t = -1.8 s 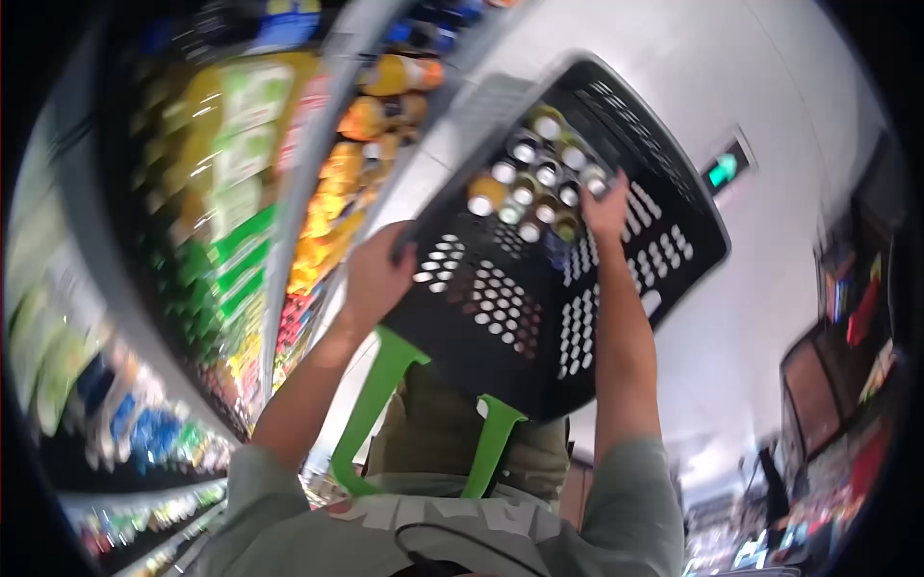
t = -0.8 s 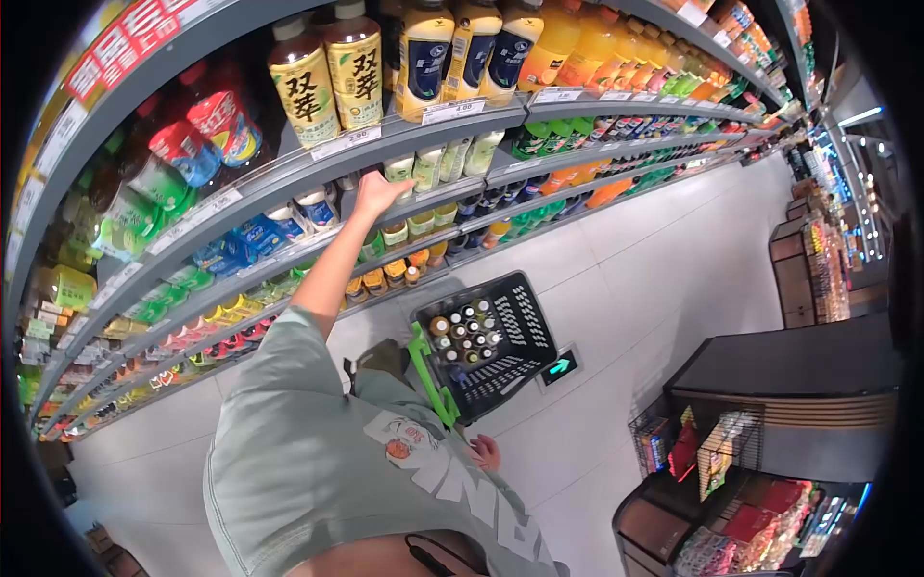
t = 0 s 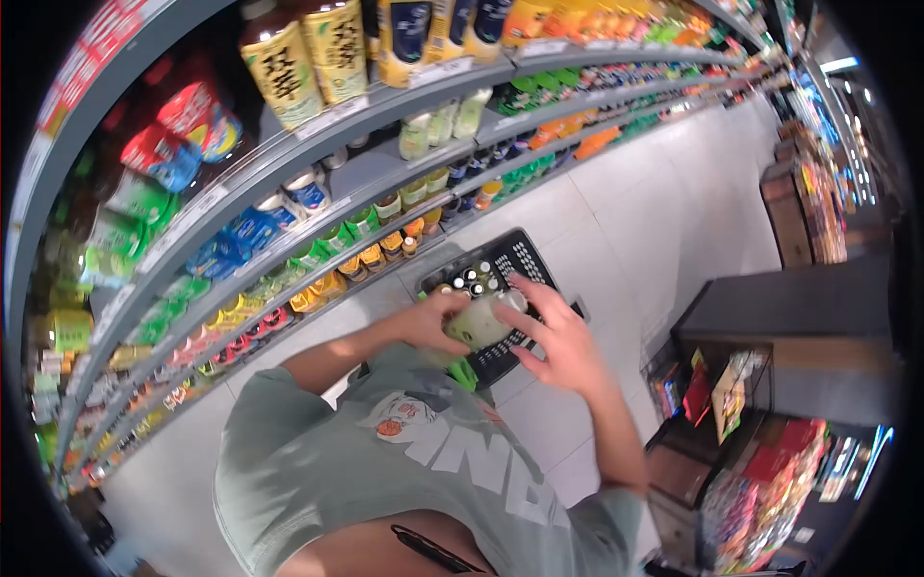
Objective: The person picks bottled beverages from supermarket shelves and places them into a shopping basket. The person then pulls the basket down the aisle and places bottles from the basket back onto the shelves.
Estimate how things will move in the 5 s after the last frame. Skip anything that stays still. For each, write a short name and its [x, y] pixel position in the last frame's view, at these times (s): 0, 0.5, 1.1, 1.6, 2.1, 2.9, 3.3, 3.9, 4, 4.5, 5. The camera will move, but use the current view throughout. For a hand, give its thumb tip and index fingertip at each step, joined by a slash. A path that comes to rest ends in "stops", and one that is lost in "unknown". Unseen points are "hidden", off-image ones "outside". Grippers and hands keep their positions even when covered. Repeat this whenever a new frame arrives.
black shopping basket with green handle: [498, 288] [498, 288] [497, 300] [500, 293] [507, 292] [517, 299] [531, 294] [575, 277] [578, 272] [590, 237] [596, 221]
pale green drink bottle: [484, 320] [485, 368] [518, 315] [498, 314] [505, 312] [569, 265] stops
left hand: [462, 355]/[481, 318] [492, 352]/[508, 341] [421, 328]/[408, 312] [435, 315]/[437, 311] [434, 315]/[438, 310] [460, 296]/[458, 294] [346, 342]/[343, 341] [369, 342]/[366, 337] [374, 334]/[371, 330] [520, 194]/[515, 184] [530, 99]/[516, 93]
right hand: [529, 327]/[520, 294] [528, 385]/[529, 346] [525, 308]/[530, 321] [500, 309]/[508, 317] [518, 302]/[526, 307] [465, 344]/[470, 344] [486, 334]/[490, 332] [530, 306]/[530, 304] [535, 299]/[537, 297] [566, 274]/[572, 273] [582, 260]/[587, 259]

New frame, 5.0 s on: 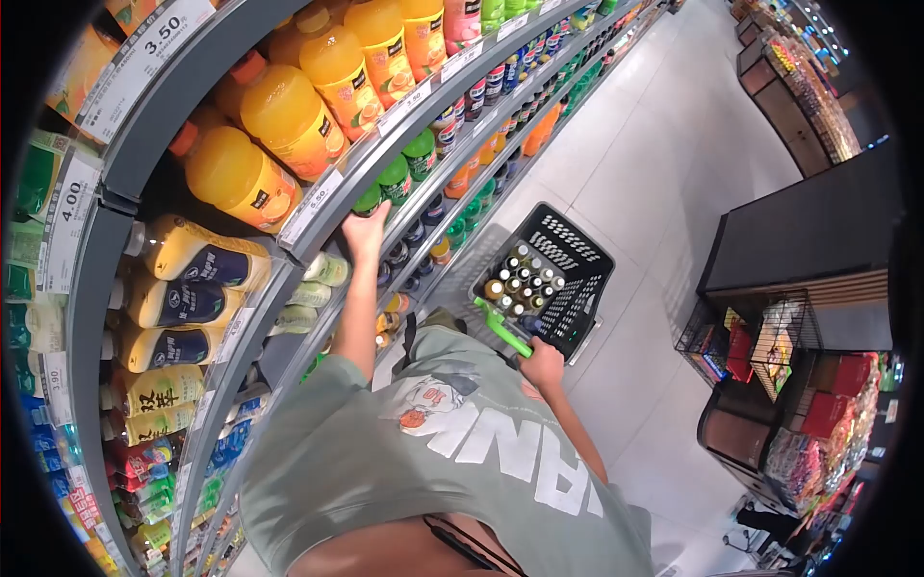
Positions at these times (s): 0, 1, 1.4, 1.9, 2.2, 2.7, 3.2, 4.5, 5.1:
black shopping basket with green handle: [540, 281] [561, 288] [561, 288] [563, 262] [555, 249] [537, 255] [538, 248] [562, 280] [575, 230]
green Mountain Dew bottle: [367, 199] [504, 283] [524, 330] [569, 275] [550, 244] [530, 249] [548, 186] stops
left hand: [387, 201]/[372, 198] [497, 304]/[504, 284] [532, 290]/[553, 332] [501, 297]/[493, 274] [501, 309]/[489, 294] [492, 323]/[492, 317] [496, 318]/[499, 309] [503, 279]/[497, 273] [500, 111]/[459, 91]
right hand: [521, 355]/[530, 348] [580, 293]/[596, 253] [594, 344]/[586, 311] [591, 285]/[582, 288] [559, 245]/[554, 254] [529, 234]/[530, 246] [542, 227]/[540, 238] [538, 337]/[549, 330] [573, 281]/[583, 276]

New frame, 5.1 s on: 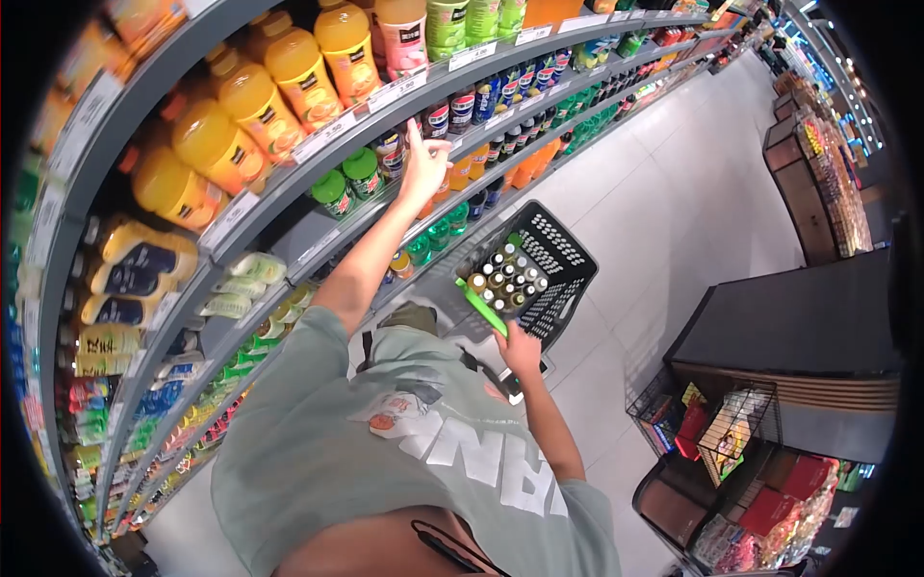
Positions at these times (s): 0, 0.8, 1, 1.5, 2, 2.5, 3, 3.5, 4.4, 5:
black shopping basket with green handle: [525, 277] [553, 249] [552, 250] [559, 243] [559, 243] [559, 243] [547, 242] [541, 259] stops
Pepsi bottle with blue cap: [413, 137] [420, 126] [427, 134] [556, 199] [588, 229] [559, 235] [558, 227] [544, 223] [558, 214] [558, 214]
left hand: [442, 146]/[406, 119] [447, 110]/[432, 112] [458, 123]/[436, 113] [568, 173]/[559, 157] [575, 248]/[575, 222] [525, 202]/[531, 213] [508, 225]/[507, 203] [501, 225]/[503, 212] [437, 292]/[435, 286] [359, 380]/[359, 379]
right hand: [495, 332]/[508, 328] [531, 295]/[540, 289] [531, 297]/[538, 289] [602, 213]/[592, 191] [598, 224]/[608, 207] [595, 233]/[591, 229] [559, 228]/[563, 232] [540, 222]/[547, 229] [511, 157]/[506, 155] [423, 108]/[443, 102]

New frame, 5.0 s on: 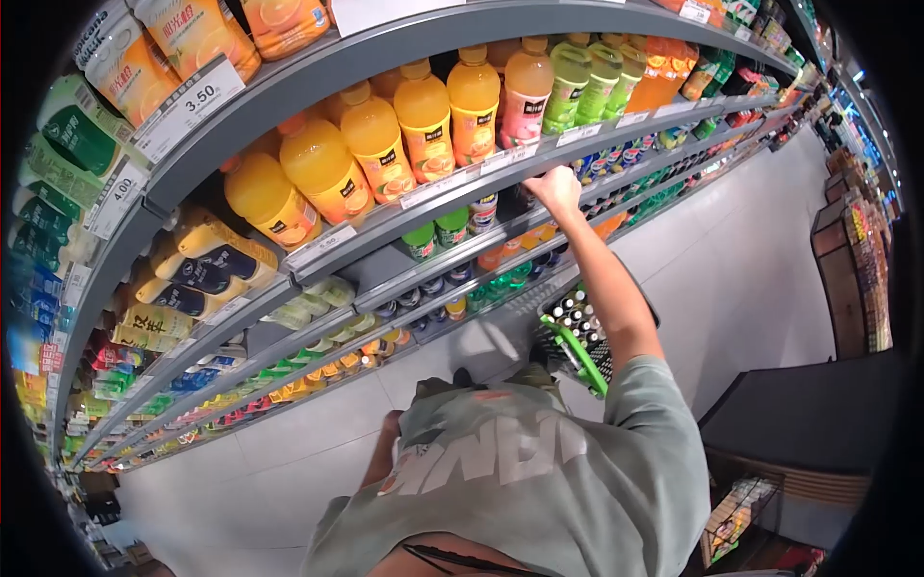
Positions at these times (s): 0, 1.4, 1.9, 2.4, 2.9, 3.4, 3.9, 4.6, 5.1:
black shopping basket with green handle: [582, 326] [572, 344] [572, 346] [573, 341] [597, 318] [608, 305] [614, 299] [630, 285] [640, 288]
dark Pepsi bottle with black cap: [531, 188] [606, 316] [598, 318] [607, 313] [646, 276] stops
left hand: [398, 412]/[398, 410] [578, 333]/[556, 324] [570, 334]/[553, 327] [580, 328]/[562, 319] [589, 312]/[588, 309] [469, 398]/[468, 399] [457, 461]/[455, 458] [561, 363]/[557, 362] [658, 264]/[657, 274]
right hand: [523, 175]/[541, 172] [613, 306]/[619, 306] [603, 308]/[609, 311] [617, 302]/[624, 309] [621, 351]/[619, 345] [614, 344]/[624, 349] [631, 326]/[638, 330] [659, 298]/[662, 302] [688, 124]/[699, 117]

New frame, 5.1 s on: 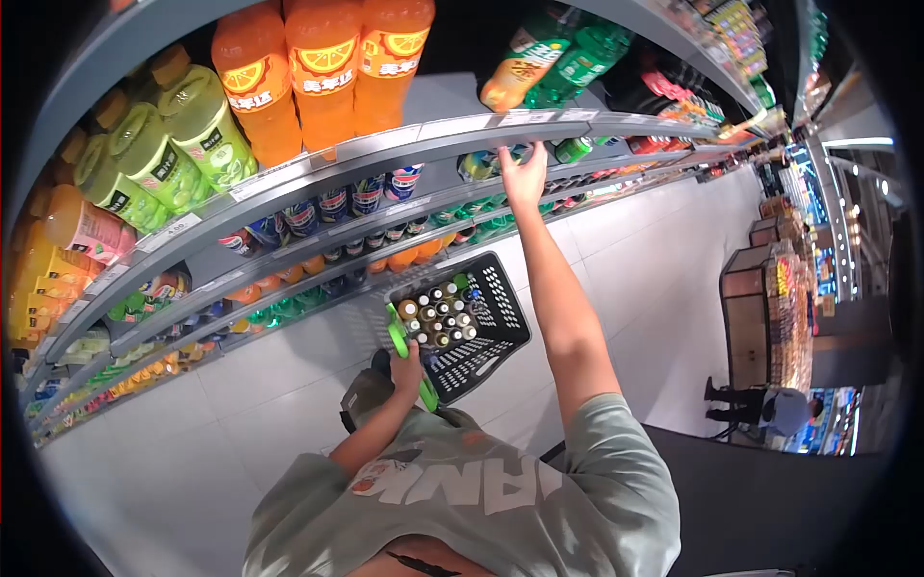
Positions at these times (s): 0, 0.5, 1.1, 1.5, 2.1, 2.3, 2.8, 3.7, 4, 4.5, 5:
black shopping basket with green handle: [459, 325] [472, 328] [488, 316] [472, 305] [461, 311] [470, 308] [482, 329] [483, 343] [487, 343] [487, 344] [504, 341]
blue and yellow label soda bottle: [514, 156] [487, 164] [518, 323] [491, 322] [479, 319] [488, 318] stops
left hand: [416, 342]/[417, 351] [412, 343]/[412, 351] [411, 342]/[407, 350] [405, 344]/[404, 352] [400, 350]/[397, 358] [404, 346]/[402, 353] [403, 346]/[398, 350] [407, 341]/[407, 345] [408, 341]/[408, 345] [408, 341]/[410, 348] [444, 345]/[444, 348]
right hand: [502, 149]/[534, 137] [485, 172]/[500, 148] [527, 325]/[532, 312] [491, 321]/[502, 318] [478, 313]/[489, 315] [492, 316]/[491, 323] [531, 371]/[528, 379] [493, 396]/[487, 396] [499, 393]/[496, 391] [517, 388]/[518, 386] [464, 401]/[461, 380]

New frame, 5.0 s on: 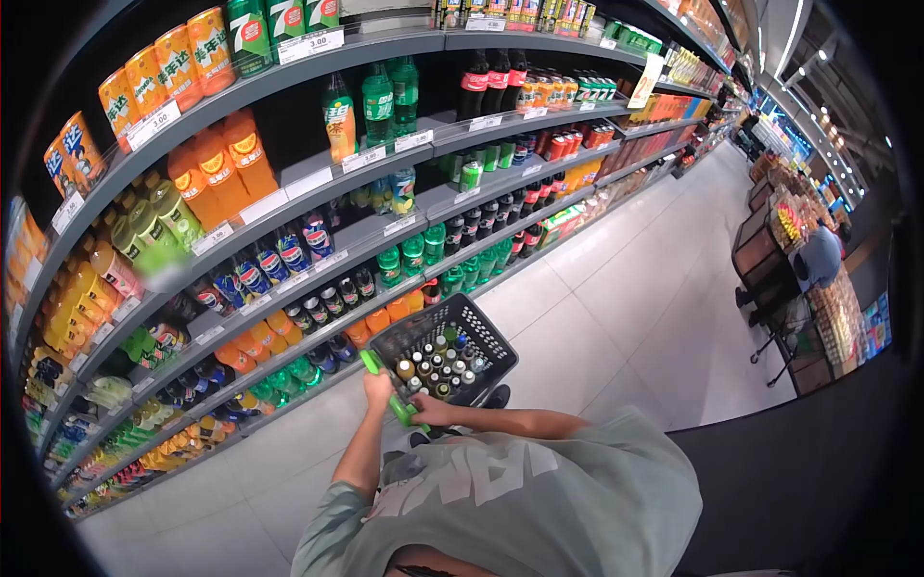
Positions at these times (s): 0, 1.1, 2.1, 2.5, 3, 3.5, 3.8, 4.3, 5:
black shopping basket with green handle: [440, 358] [535, 369] [583, 374] [612, 371] [640, 344] [647, 325] [657, 312] [659, 279] [660, 243]
left hand: [382, 369]/[384, 372] [546, 430]/[532, 426] [607, 394]/[600, 400] [623, 369]/[617, 376] [649, 333]/[644, 342] [658, 309]/[654, 319] [660, 286]/[656, 296] [654, 252]/[651, 259] [679, 235]/[679, 242]
right hand: [410, 419]/[409, 403] [557, 429]/[554, 421] [693, 405]/[689, 408] [710, 352]/[707, 356] [691, 271]/[688, 273] [653, 246]/[649, 249] [665, 249]/[661, 252] [658, 245]/[654, 249] [677, 234]/[673, 237]

